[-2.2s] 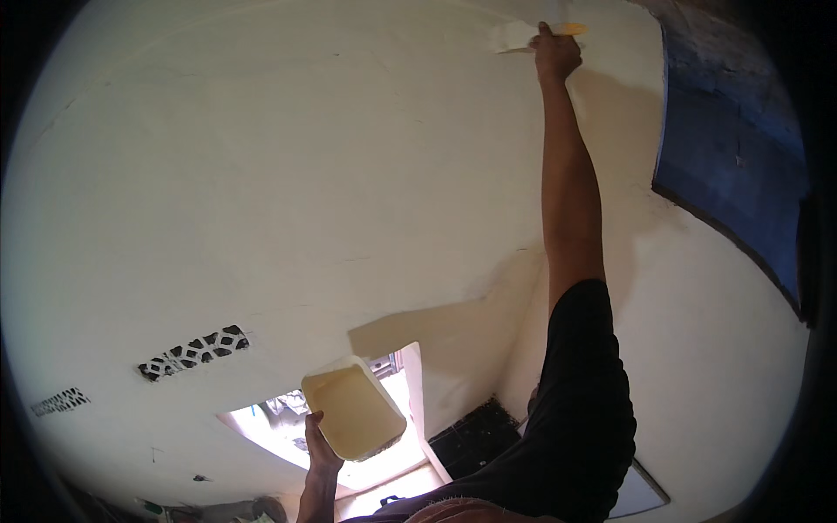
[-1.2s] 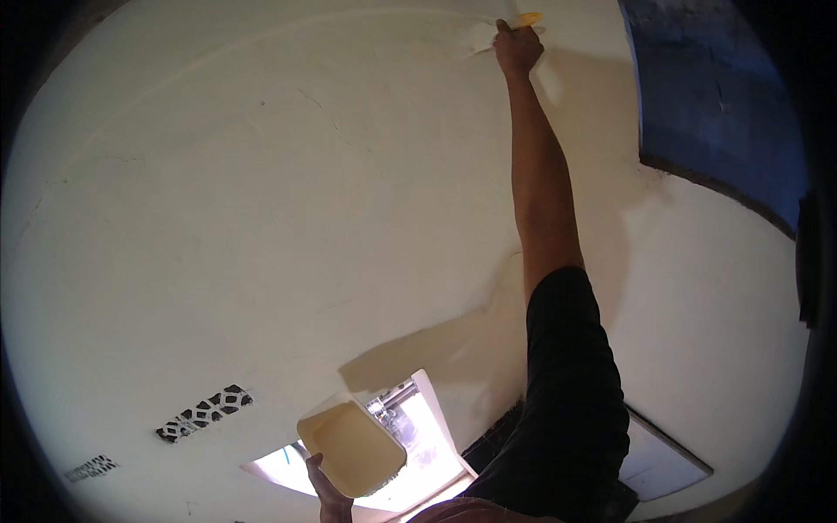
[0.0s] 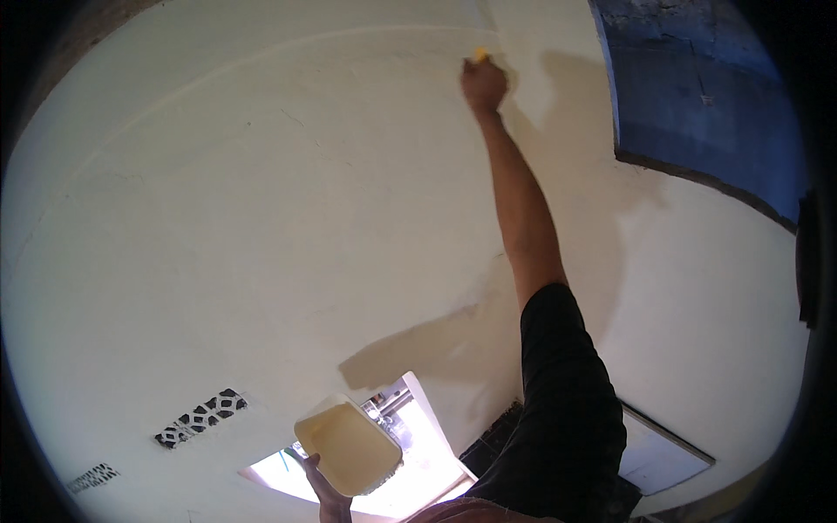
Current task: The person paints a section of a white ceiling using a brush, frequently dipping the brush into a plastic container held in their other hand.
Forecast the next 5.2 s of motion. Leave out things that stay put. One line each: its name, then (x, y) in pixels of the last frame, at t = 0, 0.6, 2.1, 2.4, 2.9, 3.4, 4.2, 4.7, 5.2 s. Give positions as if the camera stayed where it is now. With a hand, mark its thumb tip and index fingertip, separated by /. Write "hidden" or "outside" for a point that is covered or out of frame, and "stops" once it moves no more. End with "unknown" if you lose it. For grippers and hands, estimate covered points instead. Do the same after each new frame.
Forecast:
yellow-handled paintbrush: (479, 58) (420, 77) (349, 146) (438, 111) (390, 146) (488, 128) (411, 161) (497, 143) (364, 236)
right hand: (464, 61)/(476, 64) (423, 68)/(422, 75) (340, 152)/(346, 151) (440, 106)/(441, 118) (385, 155)/(393, 142) (489, 120)/(489, 131) (420, 156)/(416, 165) (488, 144)/(495, 148) (357, 239)/(364, 236)

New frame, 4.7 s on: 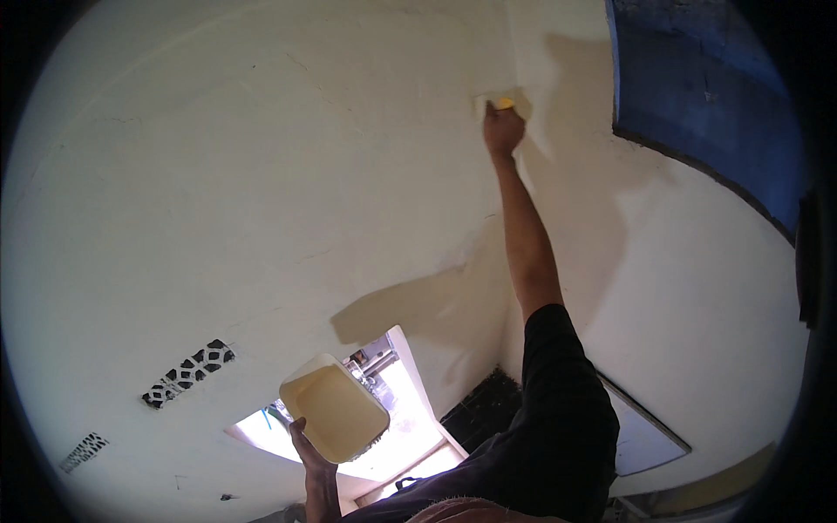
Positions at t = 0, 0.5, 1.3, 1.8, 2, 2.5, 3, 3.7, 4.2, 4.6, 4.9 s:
yellow-handled paintbrush: (497, 105) (364, 177) (278, 408) (273, 420) (270, 415) (276, 385) (272, 389) (284, 426) (267, 384) (268, 390) (271, 396)
square plastic paint container: (335, 409) (326, 413) (323, 432) (323, 438) (321, 438) (308, 436) (310, 438) (304, 427) (315, 434) (316, 433) (305, 430)
left hand: (300, 419)/(316, 401) (292, 423)/(310, 405) (289, 439)/(310, 425) (288, 443)/(307, 432) (288, 443)/(304, 430) (277, 440)/(298, 427) (276, 442)/(297, 429) (273, 433)/(296, 419) (282, 439)/(304, 424) (282, 438)/(304, 426) (272, 435)/(293, 420)
right hand: (487, 104)/(495, 109) (357, 179)/(363, 176) (287, 417)/(279, 406) (280, 424)/(274, 415) (276, 420)/(271, 411) (274, 390)/(282, 385) (270, 394)/(282, 389) (282, 428)/(286, 421) (268, 389)/(271, 379) (275, 394)/(271, 386) (275, 399)/(272, 391)

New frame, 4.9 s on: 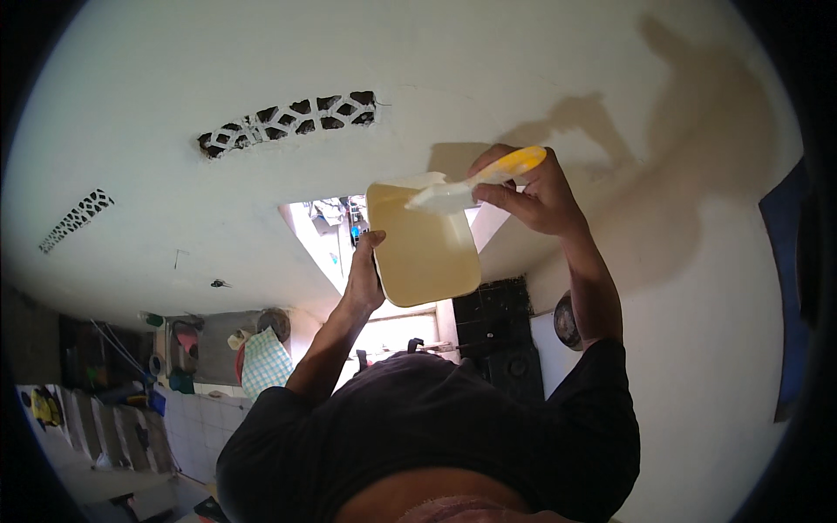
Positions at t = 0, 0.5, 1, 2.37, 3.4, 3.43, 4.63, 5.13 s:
yellow-handled paintbrush: (471, 186) (455, 245) (457, 166) (433, 232) (491, 183) (489, 182) (442, 230) (506, 190)
square plastic paint container: (422, 241) (411, 230) (436, 246) (416, 229) (421, 237) (422, 237) (419, 223) (434, 237)
left hand: (380, 231)/(408, 224) (375, 223)/(403, 211) (397, 236)/(421, 229) (381, 228)/(406, 219) (383, 232)/(406, 224) (383, 233)/(405, 225) (384, 222)/(413, 213) (394, 227)/(420, 221)
right hand: (475, 192)/(477, 181) (458, 257)/(454, 239) (458, 167)/(461, 166) (427, 235)/(432, 235) (483, 190)/(499, 185) (481, 186)/(497, 182) (439, 234)/(443, 226) (502, 186)/(508, 190)

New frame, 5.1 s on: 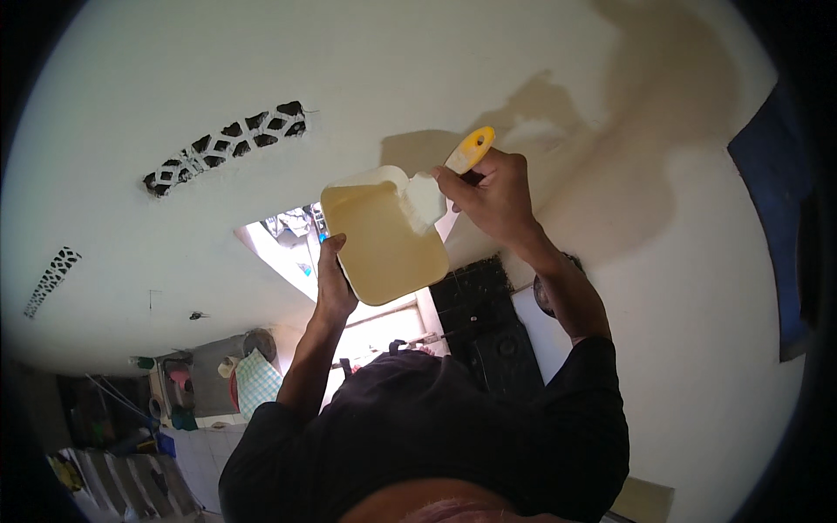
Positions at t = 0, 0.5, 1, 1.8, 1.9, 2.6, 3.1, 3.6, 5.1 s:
yellow-handled paintbrush: (442, 177) (430, 164) (399, 170) (431, 217) (419, 182) (428, 207) (433, 215) (400, 165) (413, 165)
square plastic paint container: (383, 237) (389, 242) (394, 246) (392, 241) (395, 244) (388, 249) (396, 244) (389, 248) (404, 245)
left hand: (340, 235)/(366, 223) (346, 236)/(373, 225) (353, 243)/(380, 231) (350, 241)/(377, 228) (353, 244)/(379, 231) (345, 243)/(372, 228) (351, 240)/(377, 224) (344, 243)/(373, 230) (363, 243)/(389, 230)
right hand: (436, 174)/(445, 177) (423, 170)/(437, 170) (405, 180)/(408, 167) (433, 227)/(437, 217) (421, 186)/(427, 180) (425, 212)/(427, 204) (433, 211)/(432, 207) (402, 178)/(412, 164) (415, 172)/(419, 164)

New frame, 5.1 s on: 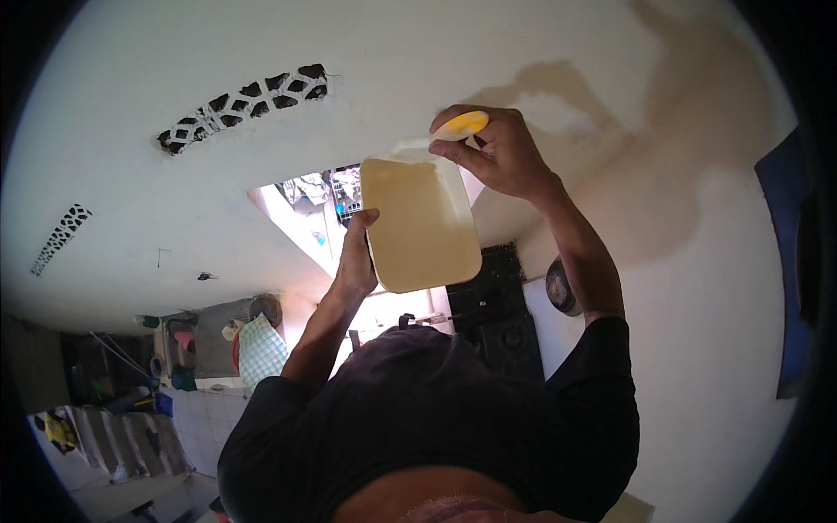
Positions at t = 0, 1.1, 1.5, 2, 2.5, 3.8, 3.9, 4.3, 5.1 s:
yellow-handled paintbrush: (437, 136) (472, 166) (495, 143) (427, 211) hidden hidden hidden hidden hidden
square plastic paint container: (420, 220) (398, 208) (400, 211) (398, 204) (381, 212) (341, 209) (350, 204) (355, 214) (369, 214)
left hand: (377, 214)/(406, 203) (351, 204)/(380, 191) (357, 206)/(385, 193) (357, 202)/(390, 188) (335, 212)/(360, 195) (298, 214)/(321, 195) (301, 212)/(325, 192) (309, 219)/(333, 201) (322, 217)/(348, 199)
right hand: (438, 144)/(443, 136) (474, 147)/(476, 159) (495, 132)/(501, 142) (434, 195)/(435, 200) unknown

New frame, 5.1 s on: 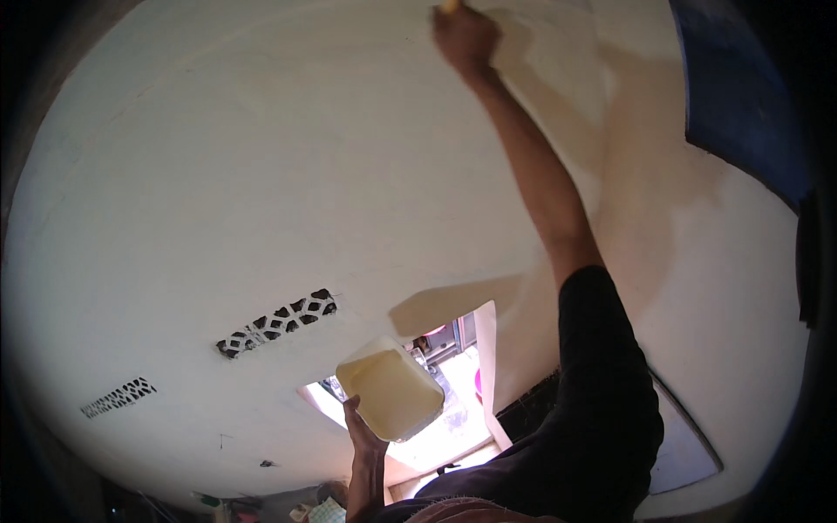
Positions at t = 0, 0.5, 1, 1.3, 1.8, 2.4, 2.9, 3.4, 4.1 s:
yellow-handled paintbrush: (449, 7) (320, 47) (504, 102) (388, 332) (388, 348) (400, 332) (410, 325) (405, 367) (430, 339)
square plastic paint container: (390, 390) (384, 394) (399, 387) (402, 398) (413, 396) (413, 394) (407, 386) stops
left hand: (353, 398)/(372, 382) (351, 400)/(370, 384) (361, 395)/(381, 382) (364, 400)/(388, 387) (376, 398)/(400, 388) (377, 394)/(402, 385) stops
right hand: (433, 11)/(446, 20) (317, 32)/(338, 40) (509, 68)/(509, 96) (382, 330)/(392, 327) (389, 358)/(396, 349) (398, 340)/(408, 332) (406, 333)/(416, 325) (396, 363)/(405, 360) (421, 339)/(436, 336)

